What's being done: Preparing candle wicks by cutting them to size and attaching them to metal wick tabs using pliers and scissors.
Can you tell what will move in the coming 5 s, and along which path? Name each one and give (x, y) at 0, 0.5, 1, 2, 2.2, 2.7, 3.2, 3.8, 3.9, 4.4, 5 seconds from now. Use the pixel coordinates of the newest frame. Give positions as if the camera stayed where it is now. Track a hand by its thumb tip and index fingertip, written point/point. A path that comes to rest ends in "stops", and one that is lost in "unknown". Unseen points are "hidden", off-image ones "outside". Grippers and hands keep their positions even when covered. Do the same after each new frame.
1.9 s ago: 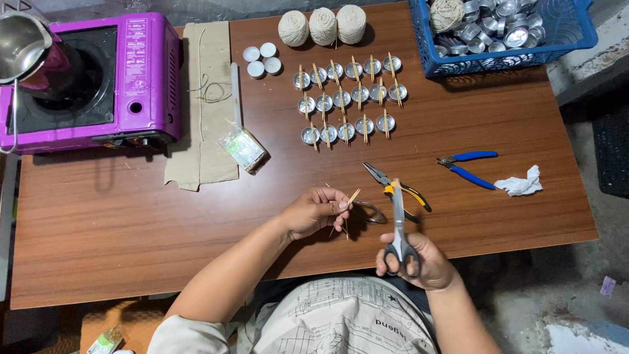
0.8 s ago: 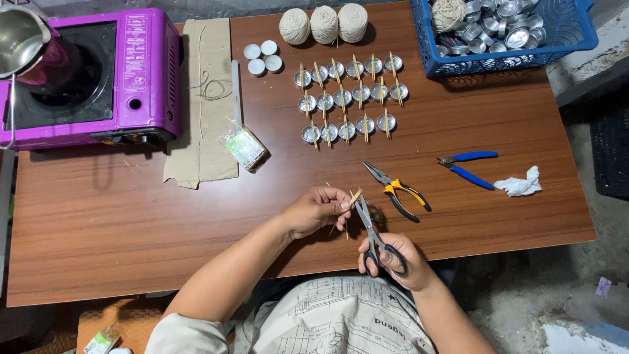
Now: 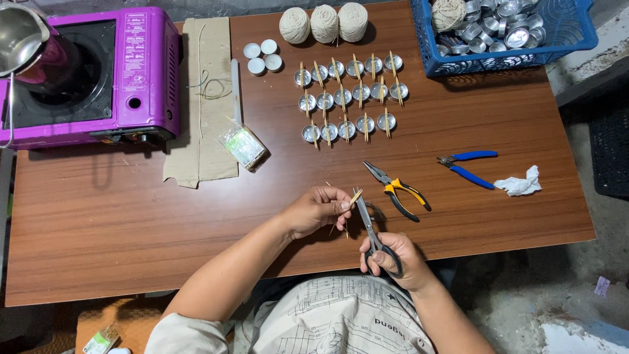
black-handled scissors: (372, 237) (384, 234) (464, 195) (454, 192) stops
left hand: (348, 206)/(351, 209) (348, 202)/(350, 203) (345, 204)/(348, 205) (352, 202)/(354, 197) (355, 205)/(357, 200) (352, 207)/(356, 204) (358, 210)/(359, 205) (357, 216)/(354, 208) (356, 215)/(354, 206) (355, 209)/(349, 201) (355, 209)/(358, 210)
right hand: (373, 254)/(362, 253) (384, 250)/(371, 244) (454, 212)/(477, 211) (366, 213)/(366, 208) (358, 208)/(361, 206) (359, 207)/(358, 209) (368, 206)/(361, 196) (362, 206)/(353, 209) (362, 205)/(354, 208) (362, 208)/(367, 202) (363, 206)/(361, 208)

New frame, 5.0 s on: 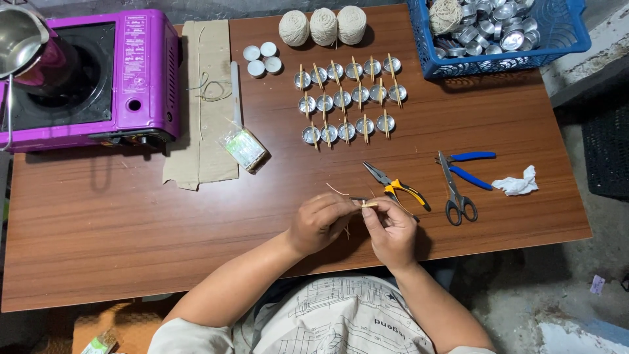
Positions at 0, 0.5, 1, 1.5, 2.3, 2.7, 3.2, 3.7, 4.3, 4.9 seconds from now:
yellow and black needle-nose pliers: (394, 187) (394, 187) (394, 187) (394, 187) (394, 187) (394, 187) (400, 188) (387, 233) (384, 251) (388, 251)
wooden stick wick holder: (367, 205) (366, 204) (362, 207) (363, 207) (364, 209) (358, 202) (345, 195) (350, 207) (346, 219) (349, 221)
left hand: (356, 209)/(359, 210) (354, 211)/(357, 208) (357, 217)/(357, 207) (358, 218)/(359, 207) (363, 222)/(362, 208) (355, 213)/(356, 202) (340, 205)/(341, 198) (347, 219)/(347, 208) (342, 226)/(345, 220) (344, 228)/(347, 222)
right hand: (364, 206)/(362, 208) (366, 210)/(365, 202) (369, 207)/(370, 203) (368, 206)/(368, 208) (370, 208)/(369, 213) (376, 204)/(375, 201) (404, 204)/(411, 200) (412, 246)/(385, 228) (413, 259)/(385, 260) (416, 259)/(388, 261)

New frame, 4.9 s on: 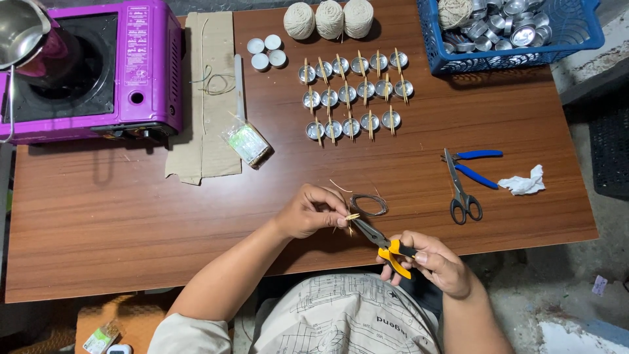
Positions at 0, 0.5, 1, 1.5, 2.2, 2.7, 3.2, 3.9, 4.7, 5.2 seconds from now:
yellow and black needle-nose pliers: (389, 249) (395, 246) (390, 243) (385, 235) (390, 233) (397, 228) (390, 236) (381, 246) (396, 212) (394, 214)
wooden stick wick holder: (351, 217) (353, 217) (351, 214) (346, 205) (348, 203) (349, 204) (349, 210) (347, 217) (343, 198) (346, 199)
left hand: (345, 224)/(349, 219) (346, 224)/(350, 218) (352, 222)/(352, 215) (346, 213)/(344, 207) (343, 210)/(346, 204) (343, 211)/(346, 205) (348, 217)/(348, 212) (341, 219)/(346, 215) (342, 206)/(341, 199) (346, 205)/(343, 199)
right hand: (418, 257)/(390, 259) (417, 251)/(403, 257) (404, 235)/(400, 247) (402, 233)/(381, 219) (389, 255)/(401, 229) (396, 246)/(404, 216) (405, 237)/(381, 242) (392, 251)/(371, 260) (402, 216)/(402, 197) (398, 216)/(400, 201)

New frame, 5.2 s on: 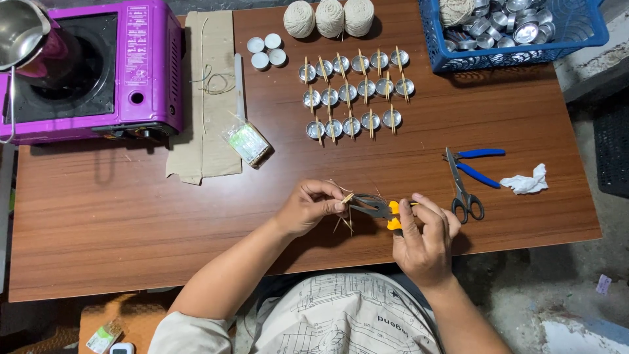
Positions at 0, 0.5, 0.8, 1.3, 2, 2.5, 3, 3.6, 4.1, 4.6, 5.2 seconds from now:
yellow and black needle-nose pliers: (394, 215) (393, 216) (393, 216) (393, 216) (393, 216) (394, 216) (395, 216) (396, 213) (396, 214) (390, 225) (415, 186)
wooden stick wick holder: (346, 200) (348, 200) (347, 199) (347, 199) (347, 199) (348, 199) (347, 198) (348, 195) (349, 198) (351, 206) (324, 178)
left hand: (346, 206)/(344, 200) (348, 207)/(345, 201) (347, 207)/(345, 200) (346, 206)/(344, 201) (347, 207)/(344, 200) (347, 207)/(344, 200) (348, 206)/(345, 200) (349, 203)/(346, 197) (351, 206)/(348, 200) (348, 213)/(347, 207) (325, 185)/(322, 179)
right hand: (398, 218)/(401, 202) (401, 217)/(400, 202) (400, 218)/(399, 204) (400, 217)/(398, 204) (401, 216)/(399, 204) (400, 216)/(398, 205) (403, 215)/(398, 205) (410, 214)/(399, 199) (413, 215)/(388, 199) (391, 233)/(377, 230) (424, 195)/(408, 178)

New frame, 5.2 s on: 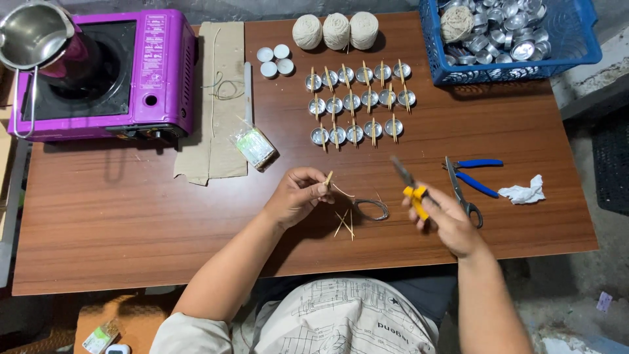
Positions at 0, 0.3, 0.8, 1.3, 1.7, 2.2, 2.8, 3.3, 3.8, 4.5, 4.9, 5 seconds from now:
yellow and black needle-nose pliers: (416, 194) (420, 181) stops
wooden stick wick holder: (327, 182) (329, 178) (340, 175) (354, 205) (357, 198) (355, 206) (352, 197) (340, 182) stops
length of wick string: (341, 192) (341, 192) (349, 192) (346, 192) (343, 191) (340, 191) (340, 187) (354, 192) stops
aluminium tealight cup: hidden hidden hidden hidden hidden hidden hidden hidden hidden hidden outside (455, 66)
left hand: (328, 189)/(326, 183) (330, 185)/(328, 180) (342, 187)/(341, 175) (360, 210)/(356, 201) (361, 206)/(357, 197) (363, 218)/(362, 215) (356, 209)/(357, 210) (343, 191)/(345, 196) stops
right hand: (424, 202)/(409, 186) (413, 192)/(426, 169) (407, 193)/(425, 169) (359, 212)/(354, 211) (357, 214)/(350, 214) (358, 223)/(355, 226) (352, 217)/(352, 223) (473, 80)/(468, 89) (484, 16)/(475, 23) (479, 19)/(473, 1) outside (466, 58)/(467, 54)

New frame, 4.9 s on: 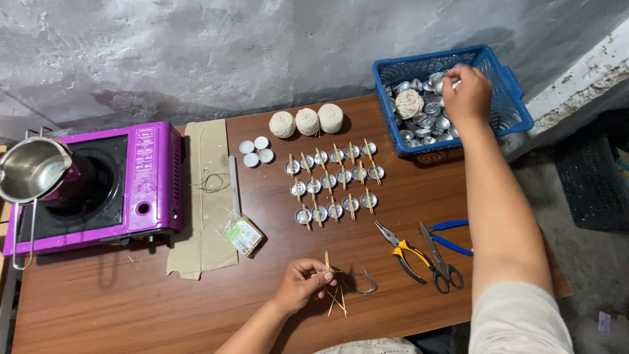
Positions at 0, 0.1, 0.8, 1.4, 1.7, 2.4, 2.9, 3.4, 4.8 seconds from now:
wooden stick wick holder: (327, 265) (327, 264) (326, 261) (331, 273) (332, 273) (397, 212) (387, 201) stops
aluminium tealight cup: (453, 85) (413, 146) (386, 200) stops
left hand: (332, 276)/(333, 277) (331, 274)/(332, 277) (332, 269)/(332, 271) (338, 277)/(339, 277) (336, 275)/(338, 274) (342, 283)/(339, 281) (342, 289)/(342, 290) stops
right hand: (447, 82)/(444, 83) (421, 141)/(421, 136) (382, 239)/(381, 232) (337, 287)/(334, 293) (337, 288)/(338, 298) (401, 224)/(401, 232) (394, 211)/(390, 219) (389, 211)/(390, 221) (388, 211)/(397, 207)

